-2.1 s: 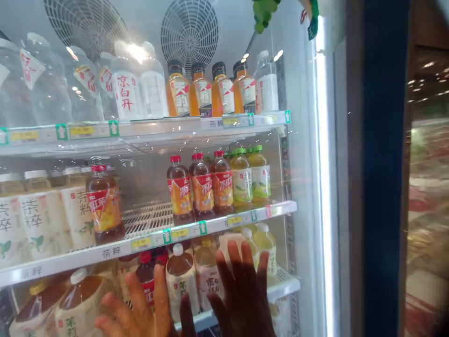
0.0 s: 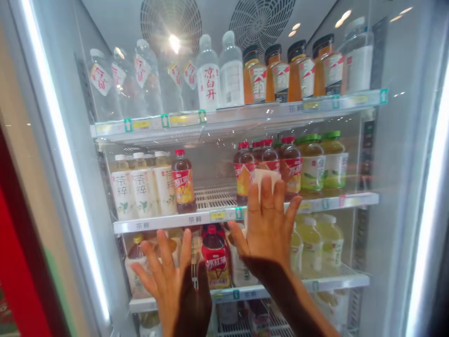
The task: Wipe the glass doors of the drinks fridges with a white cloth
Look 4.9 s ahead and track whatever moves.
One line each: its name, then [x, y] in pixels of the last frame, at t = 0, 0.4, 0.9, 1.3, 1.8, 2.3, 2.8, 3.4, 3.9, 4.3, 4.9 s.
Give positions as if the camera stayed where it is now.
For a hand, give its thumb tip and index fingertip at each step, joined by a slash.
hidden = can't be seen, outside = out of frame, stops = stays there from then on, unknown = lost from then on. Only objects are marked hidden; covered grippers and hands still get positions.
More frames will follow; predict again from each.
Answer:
white cloth: [267, 184] [210, 205] [195, 204] [200, 229] [261, 216] [365, 204] outside outside [402, 182] [254, 194] [176, 237]
left hand: [193, 263]/[187, 235] [165, 271]/[154, 245] [161, 276]/[147, 250] [161, 267]/[150, 241] [213, 249]/[206, 225] [305, 244]/[324, 218] [350, 236]/[388, 208] [395, 252]/[421, 216] [304, 253]/[313, 221] [200, 259]/[200, 233] [139, 274]/[123, 250]
right hand: [230, 221]/[256, 190] [184, 238]/[194, 210] [173, 237]/[177, 211] [179, 254]/[184, 227] [238, 244]/[244, 218] [331, 235]/[355, 207] [402, 229]/[436, 198] [431, 228]/outside [344, 224]/[383, 192] [222, 243]/[242, 205] [153, 263]/[159, 232]

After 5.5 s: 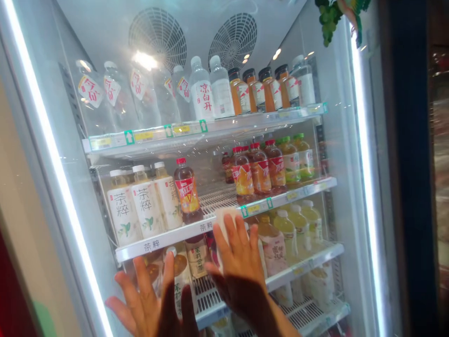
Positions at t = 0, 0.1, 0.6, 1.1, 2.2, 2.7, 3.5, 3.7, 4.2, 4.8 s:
white cloth: [228, 222] [243, 185] [303, 169] [381, 150] [318, 204] [250, 244] [212, 224] [239, 265] [296, 241] [370, 219]
left hand: [176, 281]/[168, 257] [188, 276]/[182, 250] [277, 240]/[294, 209] [334, 217]/[354, 188] [277, 283]/[283, 256] [205, 310]/[209, 282] [182, 309]/[177, 284] [195, 304]/[195, 280] [267, 271]/[278, 246] [342, 245]/[360, 218]
right hand: [207, 256]/[216, 223] [219, 230]/[229, 197] [283, 211]/[299, 179] [350, 185]/[371, 155] [301, 246]/[316, 212] [228, 299]/[240, 256] [189, 279]/[198, 238] [217, 307]/[224, 266] [288, 276]/[288, 241] [359, 250]/[365, 218]

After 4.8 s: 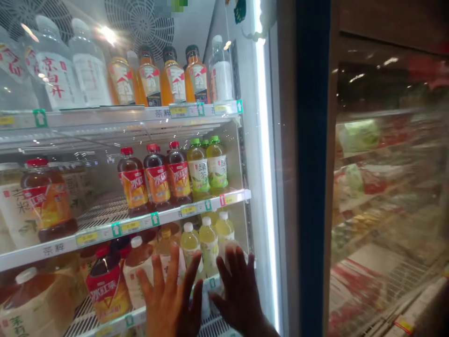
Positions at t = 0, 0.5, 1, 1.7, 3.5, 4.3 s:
white cloth: [232, 250] [269, 229] [263, 205] [114, 200] [118, 234] [240, 221]
left hand: [200, 278]/[197, 257] [245, 268]/[254, 247] [225, 258]/[233, 236] [73, 295]/[28, 283] [88, 284]/[56, 267] [203, 257]/[197, 231]
right hand: [211, 286]/[220, 251] [245, 265]/[259, 232] [238, 241]/[255, 209] [89, 252]/[95, 214] [100, 276]/[96, 243] [214, 254]/[228, 220]

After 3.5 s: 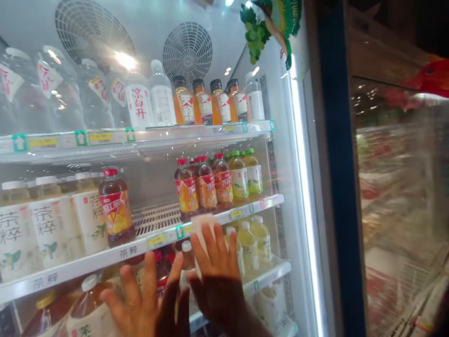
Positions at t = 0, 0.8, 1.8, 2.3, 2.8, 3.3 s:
white cloth: [203, 229] [301, 217] [247, 246] [160, 287] outside outside
left hand: [182, 278]/[182, 253] [277, 250]/[279, 223] [229, 275]/[230, 248] [117, 316]/[100, 294] outside outside
right hand: [191, 269]/[193, 237] [283, 248]/[293, 216] [231, 277]/[243, 241] [135, 327]/[144, 282] outside outside

